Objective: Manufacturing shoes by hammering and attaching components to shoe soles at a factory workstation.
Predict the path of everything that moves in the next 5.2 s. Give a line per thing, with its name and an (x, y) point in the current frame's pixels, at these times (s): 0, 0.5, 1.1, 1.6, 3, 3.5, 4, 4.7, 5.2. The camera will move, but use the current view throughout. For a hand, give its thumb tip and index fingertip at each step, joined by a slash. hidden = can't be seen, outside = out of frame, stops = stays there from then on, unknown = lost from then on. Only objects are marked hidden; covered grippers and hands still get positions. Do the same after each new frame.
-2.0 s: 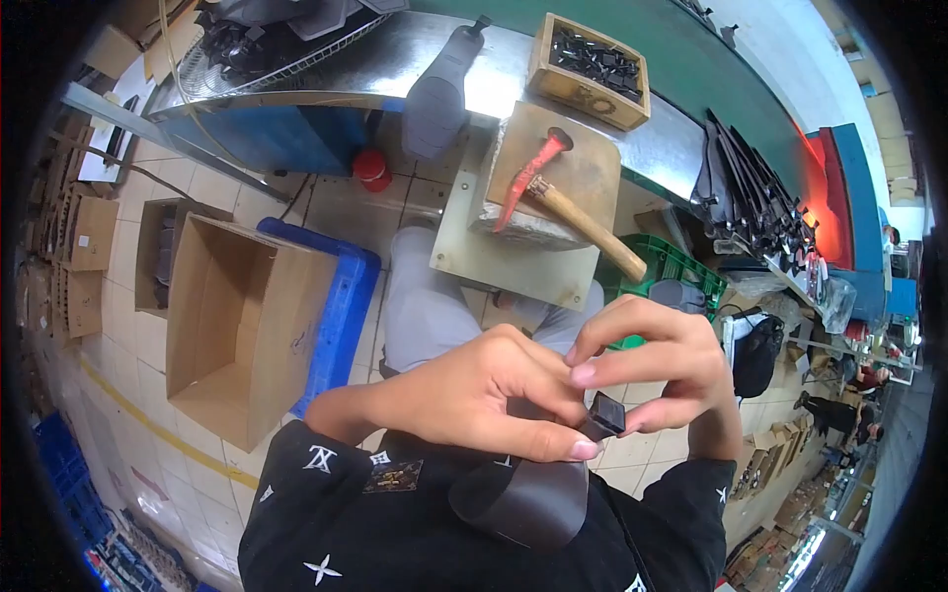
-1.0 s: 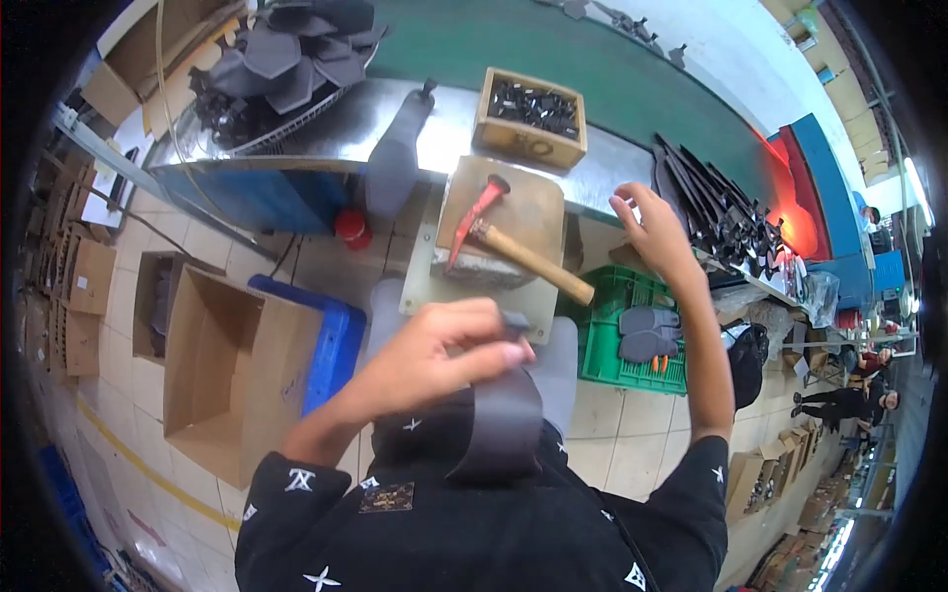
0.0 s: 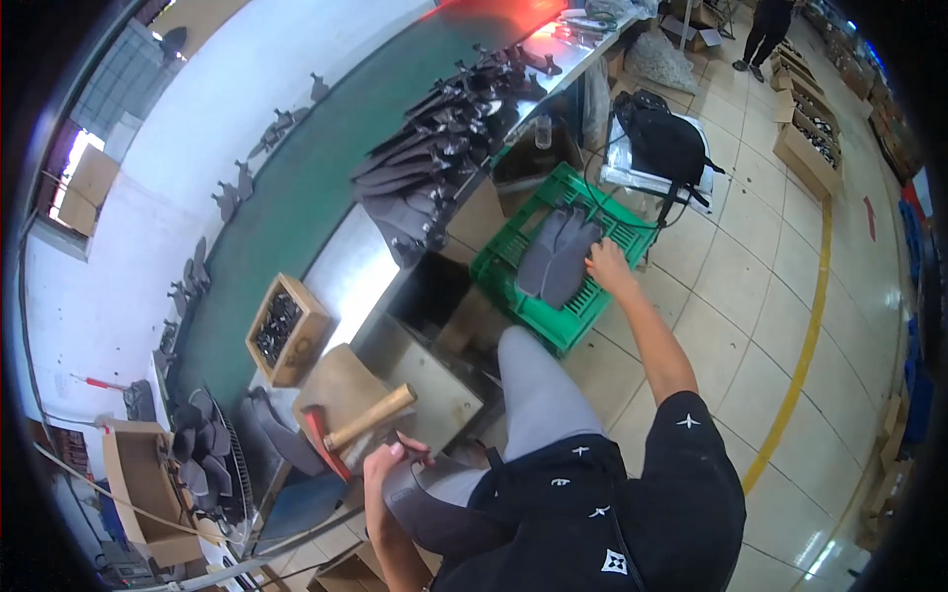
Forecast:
orange-handled pliers: (591, 260) (606, 221) (438, 434) (368, 496) (394, 496) (367, 235) (345, 250) stops
dark heeled shoe sole: (430, 514) (425, 500) (421, 528) (416, 556) (412, 572) outside (409, 543) (439, 547) (412, 507)
left hand: (395, 447)/(420, 448) (387, 440)/(411, 446) (389, 490)/(410, 487) (385, 527)/(403, 520) (390, 548)/(398, 538) (374, 585)/(367, 559) (336, 511)/(382, 473) (363, 502)/(414, 491) (378, 455)/(392, 439)
right hand: (590, 261)/(596, 252) (607, 233)/(629, 238) (479, 450)/(496, 439) (414, 500)/(421, 475) (423, 507)/(427, 482) (370, 242)/(383, 232) outside/(430, 579) (490, 579)/outside (425, 532)/(447, 523)

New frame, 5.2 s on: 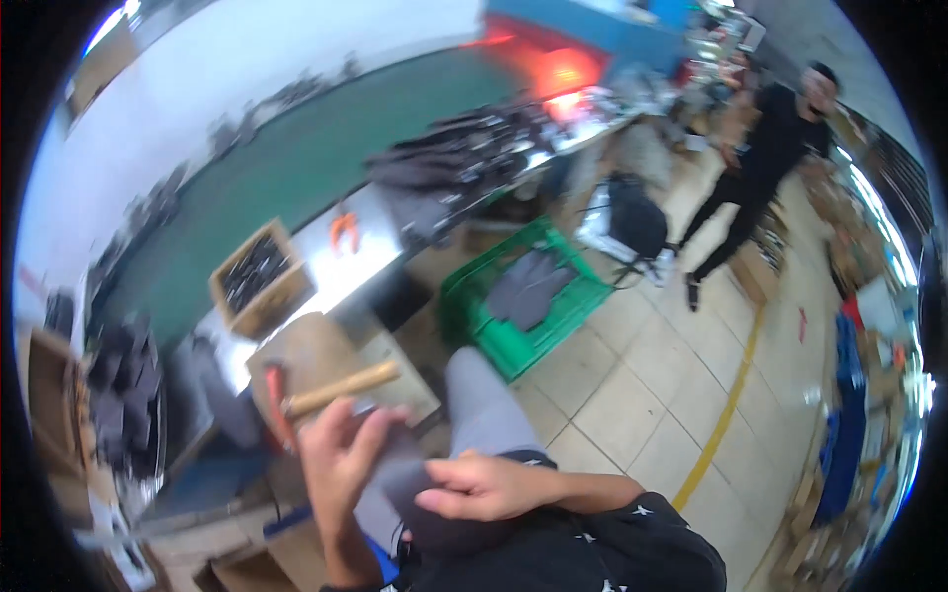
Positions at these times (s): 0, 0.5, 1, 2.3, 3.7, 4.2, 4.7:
red-headed hammer with wooden handle: (329, 392) (329, 392) (329, 392) (288, 374) (374, 315) (309, 304) (291, 340)
dark heeled shoe sole: (403, 477) (387, 486) (553, 305) hidden hidden hidden hidden
dark heeled shoe sole: hidden hidden hidden (280, 490) (248, 368) (305, 419) (332, 427)
small black heel tip: hidden hidden hidden hidden (321, 370) (295, 347) (279, 355)
left hand: (378, 414)/(388, 403) (355, 427)/(355, 403) (364, 398)/(360, 370) (332, 481)/(259, 437) (302, 387)/(296, 374) (278, 341)/(260, 328) (294, 366)/(282, 355)
right hand: (419, 504)/(436, 499) (408, 532)/(431, 513) (569, 284)/(578, 283) (370, 396)/(341, 353) (341, 370)/(328, 346) (305, 352)/(303, 343) (302, 350)/(280, 340)

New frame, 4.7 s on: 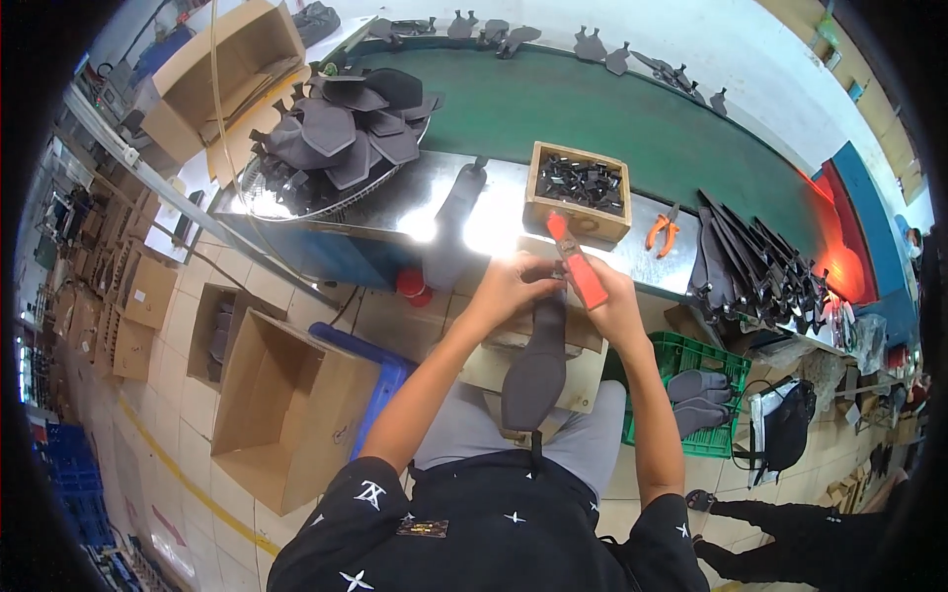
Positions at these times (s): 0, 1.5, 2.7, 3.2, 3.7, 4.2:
red-headed hammer with wooden handle: (579, 269) (586, 313) (566, 323) stops
dark heeled shoe sole: (539, 360) (542, 372) (551, 472) (277, 136) (293, 137) (313, 138)
dark heeled shoe sole: hidden hidden hidden hidden (735, 229) (633, 169)
left hand: (556, 287)/(552, 266) (552, 302)/(555, 278) (525, 465)/(554, 443) (264, 117)/(265, 111) (371, 117)/(370, 82) (642, 222)/(607, 128)
right hand: (580, 286)/(574, 260) (589, 333)/(595, 296) (676, 391)/(662, 380) (764, 302)/(764, 302) (754, 229)/(756, 231) (727, 166)/(671, 151)

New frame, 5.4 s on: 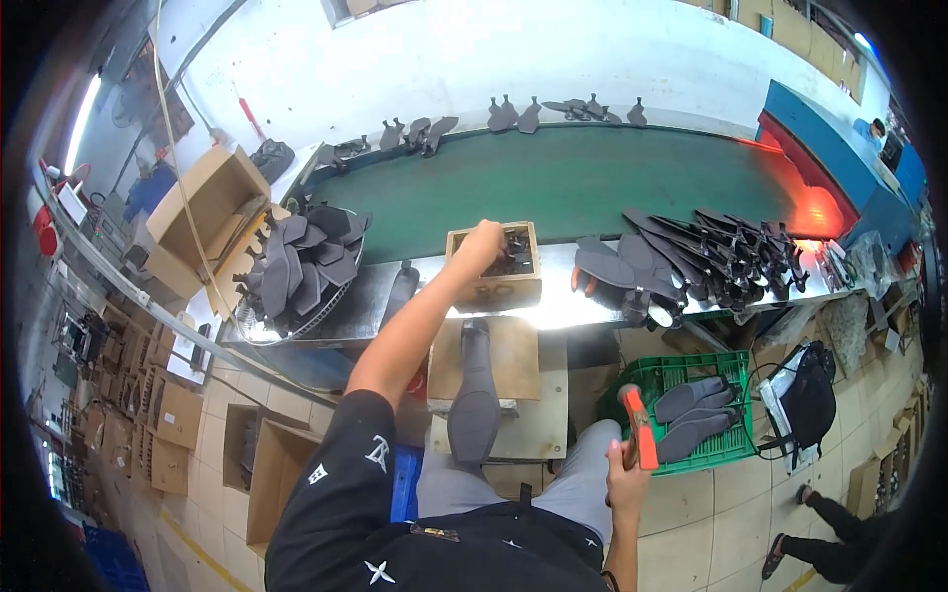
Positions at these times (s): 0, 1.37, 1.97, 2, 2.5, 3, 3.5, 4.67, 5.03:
red-headed hammer with wooden handle: (634, 437) (506, 302) (470, 332) (469, 333) (482, 350) (523, 324) (496, 347) (497, 385) (497, 385)
dark heeled shoe sole: (474, 397) (488, 414) (485, 420) (486, 422) (485, 417) (478, 415) (475, 497) outside outside
small black heel tip: hidden (485, 318) hidden hidden hidden (480, 339) (483, 411) (480, 544) (480, 530)
left hand: (498, 255)/(498, 248) (486, 342)/(482, 328) (484, 349)/(477, 332) (484, 349)/(476, 331) (483, 349)/(483, 334) (485, 368)/(455, 298) (475, 436)/(476, 430) (455, 570)/(462, 567) (455, 558)/(453, 554)
right hand: (613, 444)/(612, 455) (492, 330)/(495, 319) (489, 345)/(486, 331) (487, 344)/(485, 330) (497, 379)/(499, 346) (519, 377)/(527, 350) (520, 370)/(510, 331) (474, 548)/(476, 531) (491, 507)/(489, 501)

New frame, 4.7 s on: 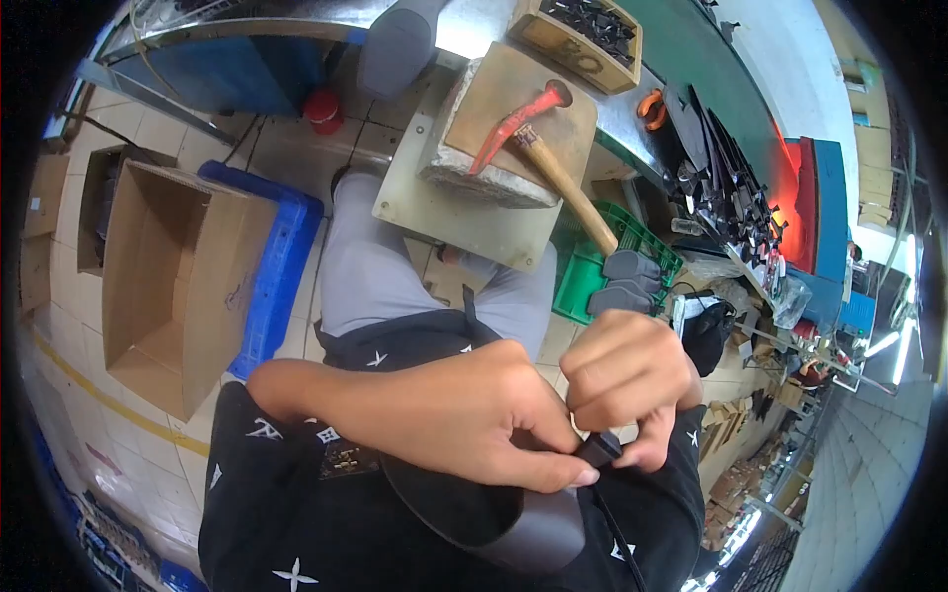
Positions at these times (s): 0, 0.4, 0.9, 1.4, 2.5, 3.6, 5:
red-headed hammer with wooden handle: (551, 166) (551, 166) (551, 166) (551, 166) hidden (631, 345) (691, 314)
dark heeled shoe sole: (518, 521) (522, 517) (440, 291) (376, 23) outside stops
dark heeled shoe sole: hidden hidden hidden hidden (736, 171) hidden (546, 137)
small black heel tip: (603, 445) (594, 420) (468, 152) hidden hidden hidden hidden
left hand: (556, 483)/(544, 468) (561, 467)/(536, 452) (487, 263)/(498, 184) (422, 10)/outside (697, 101)/outside (437, 310)/(418, 294) (608, 34)/(604, 28)
right hand: (616, 460)/(585, 421) (647, 400)/(594, 369) (696, 310)/(695, 281) (671, 299)/(650, 297) (642, 176)/(703, 144) (602, 323)/(599, 323) (666, 281)/(672, 264)

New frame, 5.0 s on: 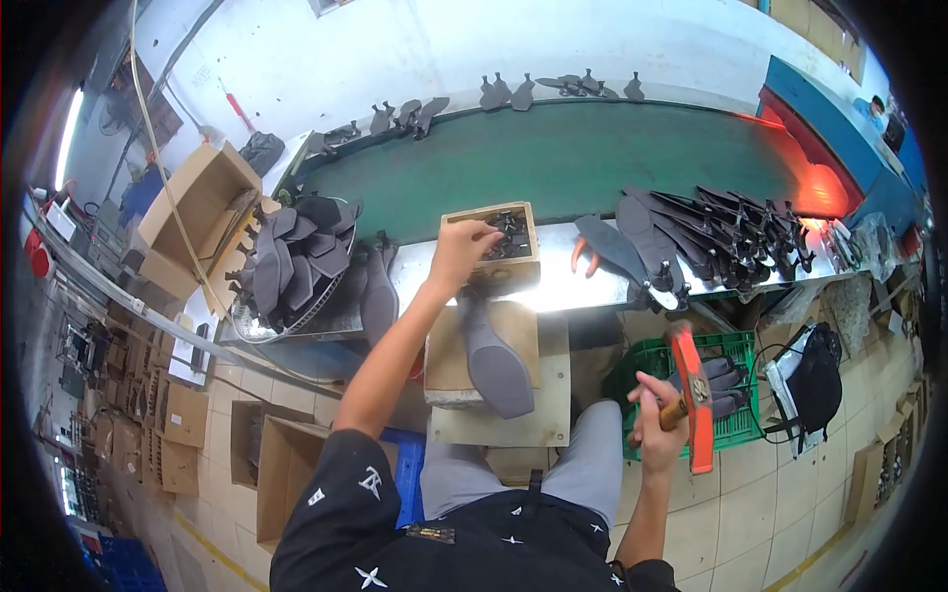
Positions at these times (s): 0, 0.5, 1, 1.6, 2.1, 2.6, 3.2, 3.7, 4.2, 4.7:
red-headed hammer with wooden handle: (681, 406) (577, 371) (537, 278) (481, 309) (471, 317) (461, 321) (483, 348) (481, 334) (483, 327) (441, 379)
dark heeled shoe sole: (493, 360) (493, 360) (509, 355) (509, 404) (510, 406) (512, 407) (508, 405) (507, 401) (498, 474) (452, 554)
small black heel tip: (501, 237) (496, 378) (496, 300) hidden hidden hidden hidden (481, 330) (481, 396) hidden
left hand: (496, 240)/(494, 236) (479, 388)/(484, 388) (479, 287)/(467, 274) (481, 337)/(476, 320) (484, 337)/(474, 322) (486, 337)/(476, 320) (483, 337)/(481, 325) (489, 350)/(451, 292) (471, 415)/(479, 404) (449, 523)/(469, 525)
right hand: (645, 393)/(642, 375) (498, 394)/(506, 365) (505, 302)/(507, 296) (495, 322)/(490, 313) (496, 328)/(482, 315) (494, 331)/(477, 316) (500, 376)/(504, 342) (503, 363)/(504, 332) (512, 352)/(507, 318) (459, 515)/(447, 489)

